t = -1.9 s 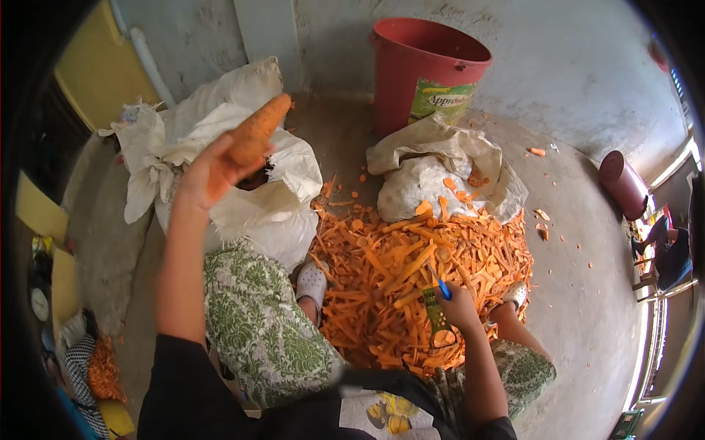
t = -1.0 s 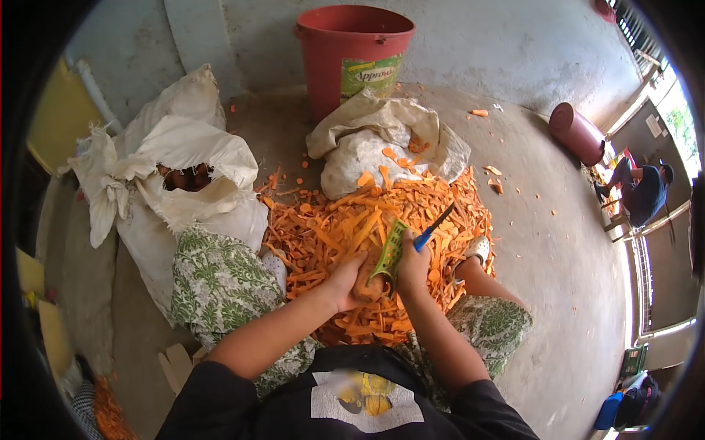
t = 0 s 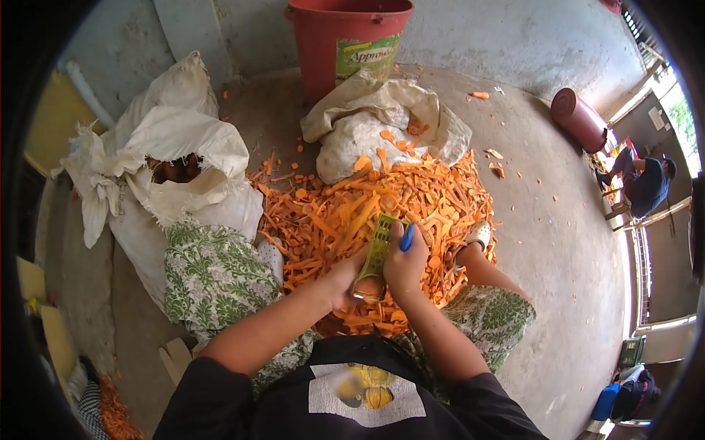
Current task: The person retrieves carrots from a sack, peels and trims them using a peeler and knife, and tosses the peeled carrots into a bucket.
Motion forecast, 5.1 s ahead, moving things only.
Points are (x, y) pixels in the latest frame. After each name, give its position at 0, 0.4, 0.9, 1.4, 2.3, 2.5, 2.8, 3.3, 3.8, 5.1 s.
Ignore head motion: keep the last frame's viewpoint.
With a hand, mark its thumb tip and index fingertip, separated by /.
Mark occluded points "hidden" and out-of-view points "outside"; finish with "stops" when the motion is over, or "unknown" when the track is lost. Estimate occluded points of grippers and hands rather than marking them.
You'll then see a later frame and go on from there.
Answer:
green vegetable peeler: (377, 255) (396, 241) (435, 221) (428, 222) (378, 252) (435, 219) (373, 253) (373, 250) (375, 247) (415, 224)
blue-handled knife: (410, 232) (440, 221) (470, 211) (462, 209) (413, 233) (474, 204) (407, 232) (407, 233) (407, 231) (466, 205)
left hand: (371, 248)/(389, 261) (371, 249)/(389, 265) (377, 259)/(391, 279) (376, 259)/(388, 279) (372, 255)/(386, 267) (375, 260)/(386, 279) (370, 253)/(384, 272) (361, 245)/(382, 259) (364, 242)/(384, 259) (370, 248)/(387, 268)
right hand: (401, 221)/(399, 236) (422, 214)/(414, 230) (455, 204)/(443, 218) (447, 205)/(437, 213) (403, 221)/(402, 236) (454, 202)/(443, 213) (401, 219)/(398, 229) (399, 218)/(398, 225) (403, 215)/(399, 225) (439, 201)/(428, 215)

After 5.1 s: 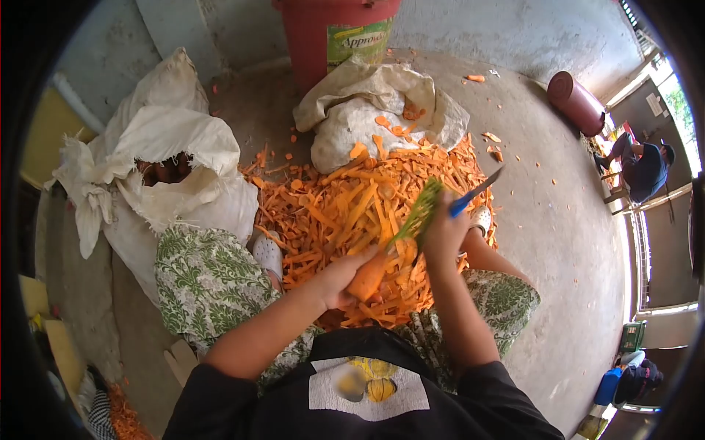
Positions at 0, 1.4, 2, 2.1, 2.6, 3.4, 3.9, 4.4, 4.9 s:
large orange carrot: (370, 274) (349, 244) (362, 260) (360, 249) (340, 234) (352, 269) outside hidden hidden
green vegetable peeler: (416, 217) (394, 275) (369, 290) (370, 278) (377, 273) (427, 239) (437, 242) (431, 241) (417, 229)
blue-handled knife: (470, 196) (380, 241) (364, 216) (384, 219) (367, 238) (436, 207) (445, 203) (436, 205) (425, 198)
left hand: (370, 243)/(388, 263) (362, 258)/(358, 240) (376, 276)/(380, 253) (370, 261)/(373, 236) (351, 248)/(346, 228) (356, 289)/(355, 266) outside (185, 178)/(181, 173) (168, 174)/(162, 174)
right hand: (441, 192)/(430, 207) (388, 250)/(392, 248) (355, 252)/(348, 248) (364, 235)/(354, 231) (375, 245)/(383, 245) (431, 218)/(434, 227) (442, 212)/(447, 223) (433, 216)/(439, 223) (418, 203)/(426, 213)

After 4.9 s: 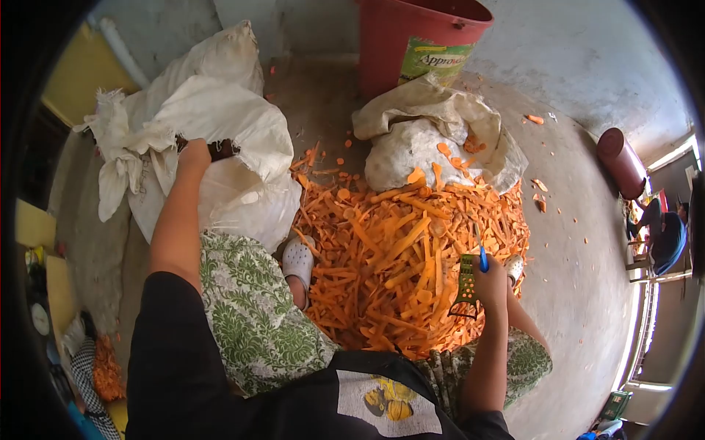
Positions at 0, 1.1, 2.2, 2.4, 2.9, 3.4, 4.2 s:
large orange carrot: hidden hidden (170, 151) (163, 119) (309, 146) (396, 281) (412, 315)
green vegetable peeler: (467, 284) (464, 284) (460, 282) (462, 284) (463, 296) (466, 303) (428, 287)
blue-handled knife: (483, 254) (481, 256) (475, 253) (481, 254) (484, 266) (490, 275) (471, 264)
left hand: (211, 156)/(204, 153) (193, 169)/(187, 178) (151, 133)/(155, 131) (124, 106)/(153, 90) (264, 133)/(300, 115) (384, 254)/(410, 238) (414, 283)/(430, 294)
right hand: (475, 258)/(479, 269) (474, 260)/(478, 271) (469, 258)/(474, 269) (473, 259)/(477, 268) (476, 272)/(476, 278) (480, 278)/(479, 283) (467, 257)/(455, 266)

